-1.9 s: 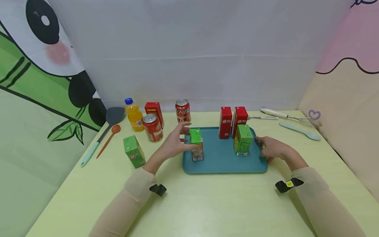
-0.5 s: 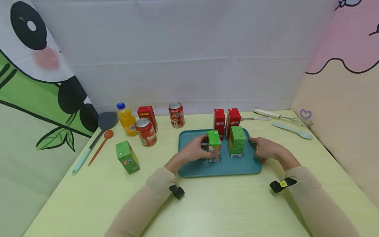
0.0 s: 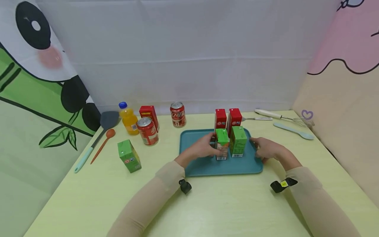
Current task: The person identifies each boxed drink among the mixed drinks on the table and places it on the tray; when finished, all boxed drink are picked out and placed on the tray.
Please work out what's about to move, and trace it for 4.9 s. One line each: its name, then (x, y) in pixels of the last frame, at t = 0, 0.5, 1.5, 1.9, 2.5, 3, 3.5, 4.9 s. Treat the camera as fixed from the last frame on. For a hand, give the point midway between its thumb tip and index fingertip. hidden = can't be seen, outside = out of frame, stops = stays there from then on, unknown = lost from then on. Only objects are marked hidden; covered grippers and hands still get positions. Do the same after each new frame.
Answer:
red drink carton: (149, 117) (149, 117) (149, 117) (149, 117) (149, 117) (152, 117) (152, 117) (174, 117)
left hand: (216, 143) (218, 142) (217, 142) (209, 141) (173, 110) (147, 105) (147, 112) (168, 108)

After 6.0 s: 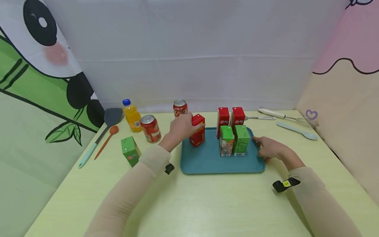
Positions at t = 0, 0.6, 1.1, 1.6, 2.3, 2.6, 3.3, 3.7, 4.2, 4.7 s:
red drink carton: (198, 131) (197, 130) (200, 131) (206, 126) (209, 124) stops
left hand: (192, 123) (192, 135) (194, 137) (200, 130) (202, 128) (202, 128) (200, 128) (191, 132) (149, 132) (127, 144)

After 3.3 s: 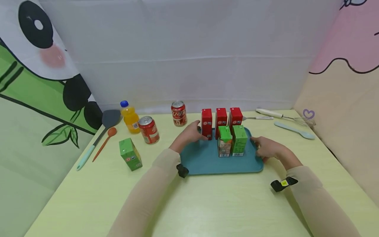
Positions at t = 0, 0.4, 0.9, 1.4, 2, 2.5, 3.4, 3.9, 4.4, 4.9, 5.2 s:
green drink carton: (130, 154) (130, 154) (130, 154) (130, 154) (129, 153) (157, 150) (159, 152) (162, 158) (165, 159) (164, 159) (164, 144)
left hand: (199, 129) (189, 132) (147, 133) (124, 146) (128, 149) (152, 148) (155, 151) (153, 161) (160, 164) (161, 159) (163, 149)

